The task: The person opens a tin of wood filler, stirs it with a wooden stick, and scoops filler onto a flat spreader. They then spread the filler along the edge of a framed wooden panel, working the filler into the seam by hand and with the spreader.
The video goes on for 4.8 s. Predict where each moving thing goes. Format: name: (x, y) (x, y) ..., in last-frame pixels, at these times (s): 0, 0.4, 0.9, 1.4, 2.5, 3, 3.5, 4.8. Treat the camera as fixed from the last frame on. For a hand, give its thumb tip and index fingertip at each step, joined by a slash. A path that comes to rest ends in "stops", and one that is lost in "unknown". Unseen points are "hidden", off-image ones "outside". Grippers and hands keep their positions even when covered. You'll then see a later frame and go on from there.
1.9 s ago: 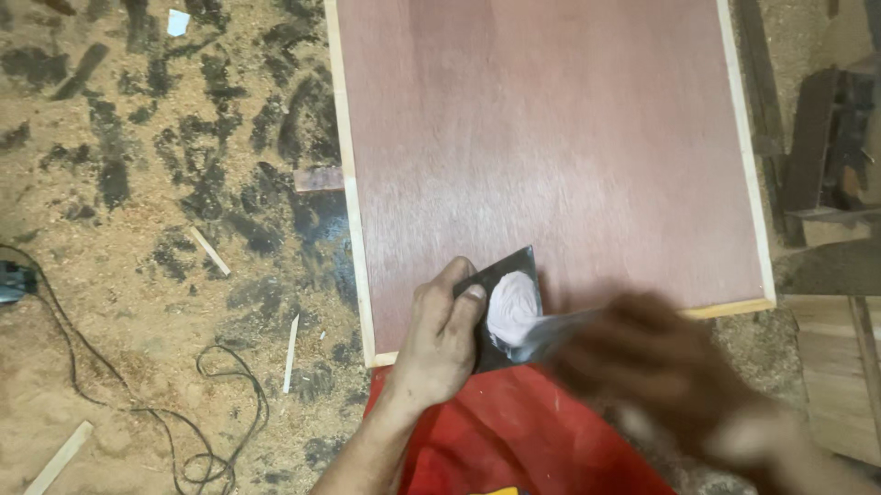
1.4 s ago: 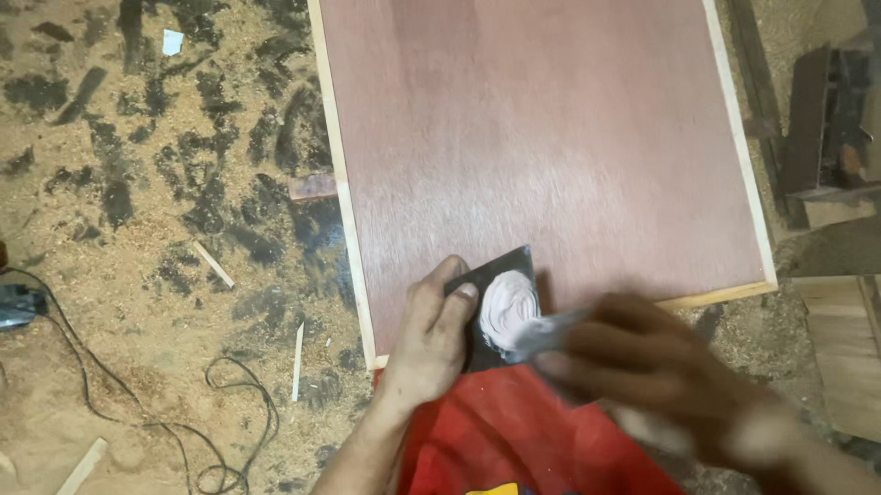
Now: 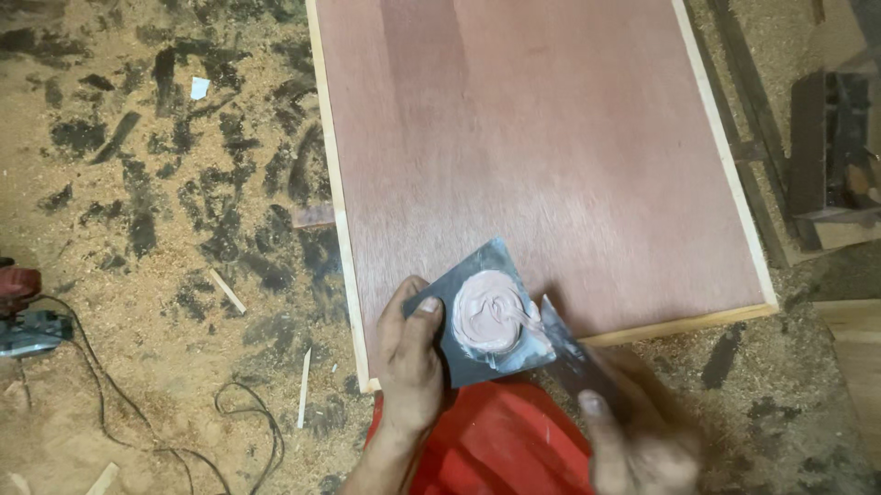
flat metal spreader: (478, 315) (445, 304) (485, 319) (501, 335) (521, 307) (517, 251) (558, 273) (534, 339)
flat metal spreader: (578, 362) (566, 354) (577, 362) (600, 297) (564, 301) (606, 347) (641, 327) (596, 385)
left hand: (429, 301)/(436, 320) (395, 296)/(401, 311) (443, 288)/(460, 282) (465, 302)/(469, 317) (513, 249)/(519, 288) (483, 210)/(503, 230) (513, 247)/(545, 223) (511, 329)/(518, 306)
right hand: (591, 401)/(586, 382) (585, 366)/(582, 342) (577, 340)/(560, 339) (612, 270)/(627, 250) (552, 288)/(549, 275) (603, 307)/(606, 291) (643, 359)/(667, 343) (594, 361)/(581, 357)

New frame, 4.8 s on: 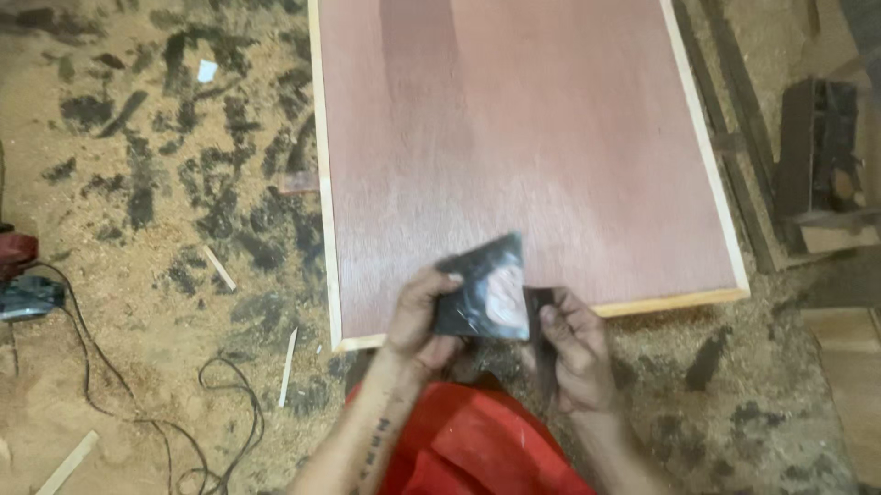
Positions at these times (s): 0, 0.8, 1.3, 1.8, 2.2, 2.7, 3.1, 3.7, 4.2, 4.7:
flat metal spreader: (483, 292) (276, 308) (331, 301) (341, 285) (366, 283) (371, 295) (382, 305) (402, 347) (401, 319) (387, 320)
flat metal spreader: (541, 340) (428, 407) (368, 319) (376, 343) (390, 349) (407, 352) (438, 355) (468, 341) (500, 345) (510, 348)
left hand: (460, 279)/(472, 262) (247, 305)/(277, 284) (315, 295)/(333, 283) (334, 284)/(346, 279) (351, 293)/(363, 285) (354, 303)/(368, 287) (365, 312)/(384, 298) (374, 356)/(383, 334) (378, 316)/(399, 298) (363, 326)/(382, 308)
right hand: (540, 317)/(530, 313) (481, 387)/(434, 382) (352, 345)/(360, 324) (365, 359)/(369, 350) (364, 374)/(368, 361) (388, 372)/(387, 364) (424, 381)/(419, 361) (454, 365)/(450, 350) (484, 370)/(479, 351) (484, 371)/(491, 364)

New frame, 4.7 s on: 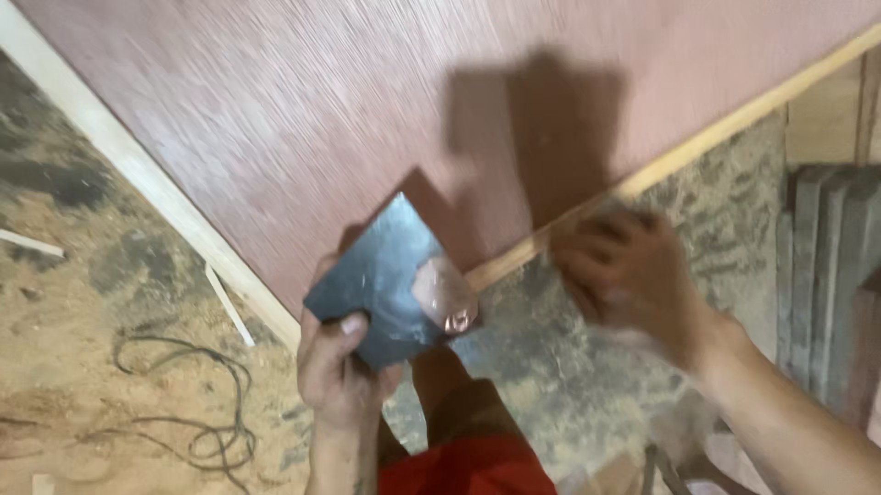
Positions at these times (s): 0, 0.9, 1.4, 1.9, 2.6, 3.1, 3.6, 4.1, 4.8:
flat metal spreader: (392, 285) (222, 338) (237, 340) (284, 313) (424, 207) (452, 218) (411, 219) (319, 275) (258, 296)
flat metal spreader: (595, 220) (420, 335) (456, 294) (574, 219) (686, 161) (720, 129) (655, 212) (632, 181) (509, 283)
left hand: (356, 325)/(366, 258) (164, 389)/(195, 318) (167, 393)/(193, 310) (230, 362)/(254, 281) (376, 257)/(387, 193) (414, 254)/(420, 211) (362, 262)/(371, 211) (266, 315)/(290, 272) (188, 355)/(225, 265)
right hand: (563, 271)/(566, 254) (391, 375)/(391, 358) (416, 365)/(419, 333) (518, 268)/(520, 256) (631, 201)/(632, 192) (686, 179)/(688, 169) (610, 256)/(616, 252) (608, 210)/(602, 208) (483, 316)/(482, 311)

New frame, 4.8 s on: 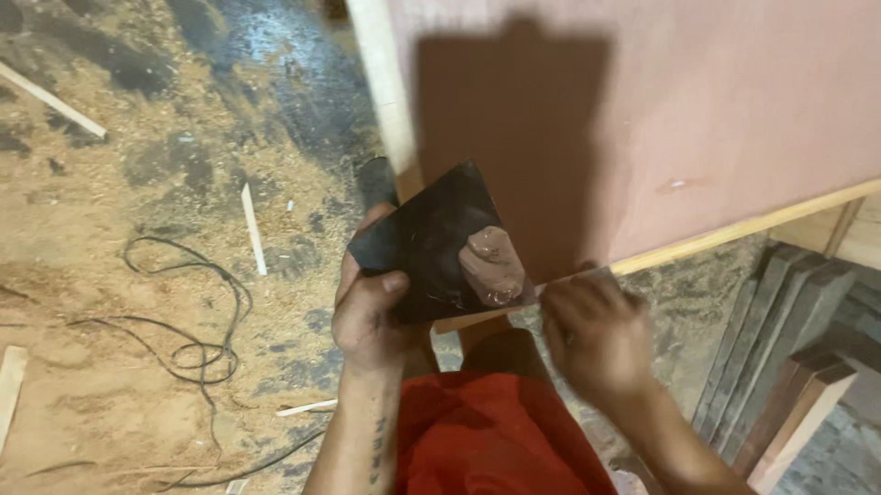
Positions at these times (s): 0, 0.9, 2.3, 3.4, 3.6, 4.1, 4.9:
flat metal spreader: (443, 247) (416, 263) (680, 190) (751, 138) (746, 148) (750, 155) (807, 126)
flat metal spreader: (585, 283) (534, 348) (758, 234) (806, 208) (811, 191) (776, 232) outside
left hand: (393, 277)/(412, 215) (363, 300)/(365, 226) (649, 212)/(655, 160) (723, 142)/(736, 113) (720, 150)/(739, 115) (722, 161)/(737, 127) (787, 131)/(794, 119)
right hand: (557, 303)/(555, 299) (518, 367)/(518, 359) (726, 255)/(724, 243) (763, 234)/(766, 221) (769, 221)/(769, 211) (741, 251)/(741, 235) (860, 223)/(865, 212)

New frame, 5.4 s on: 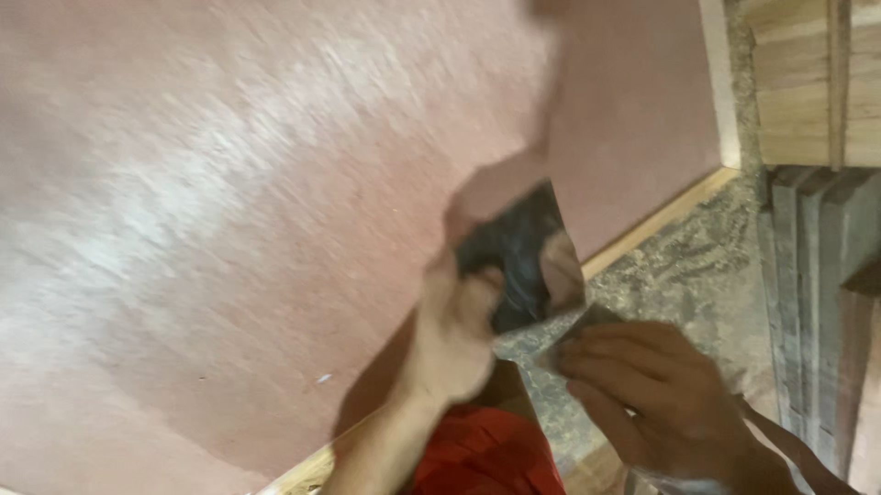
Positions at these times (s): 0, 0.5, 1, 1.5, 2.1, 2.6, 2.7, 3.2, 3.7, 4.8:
flat metal spreader: (523, 261) (541, 182) (533, 199) (611, 158) (562, 166) (564, 167) (561, 167) (569, 170) (594, 173) (611, 174)
flat metal spreader: (581, 338) (615, 268) (636, 254) (674, 225) (727, 181) (771, 178) (768, 149) (702, 185) (700, 192) (663, 218)
left hand: (490, 278)/(518, 267) (502, 209)/(521, 181) (501, 203)/(511, 194) (570, 176)/(586, 140) (518, 178)/(536, 137) (519, 171)/(548, 135) (518, 177)/(546, 135) (525, 176)/(546, 140) (552, 167)/(560, 163) (566, 172)/(596, 143)
right hand: (570, 383)/(565, 362) (574, 312)/(568, 290) (598, 296)/(593, 274) (636, 265)/(626, 244) (673, 221)/(675, 208) (708, 211)/(712, 201) (708, 203)/(710, 191) (665, 228)/(676, 205) (668, 220)/(679, 204) (617, 265)/(616, 248)

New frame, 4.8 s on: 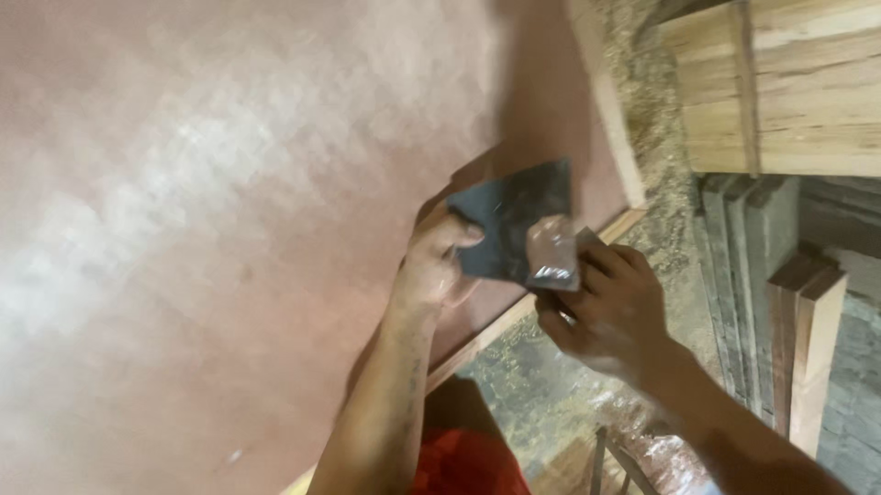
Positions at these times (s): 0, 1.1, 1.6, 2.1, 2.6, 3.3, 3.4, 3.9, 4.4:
flat metal spreader: (516, 227) (449, 227) (638, 302) (700, 421) outside outside outside outside outside
flat metal spreader: (578, 261) (622, 293) (794, 283) outside outside outside outside outside outside
left hand: (471, 226)/(500, 194) (412, 243)/(424, 177) (625, 341)/(605, 284) (676, 468)/(660, 404) outside/(845, 458) outside outside outside outside/(877, 369)
right hand: (537, 311)/(536, 293) (611, 303)/(606, 275) outside/(801, 240) outside outside outside outside outside outside

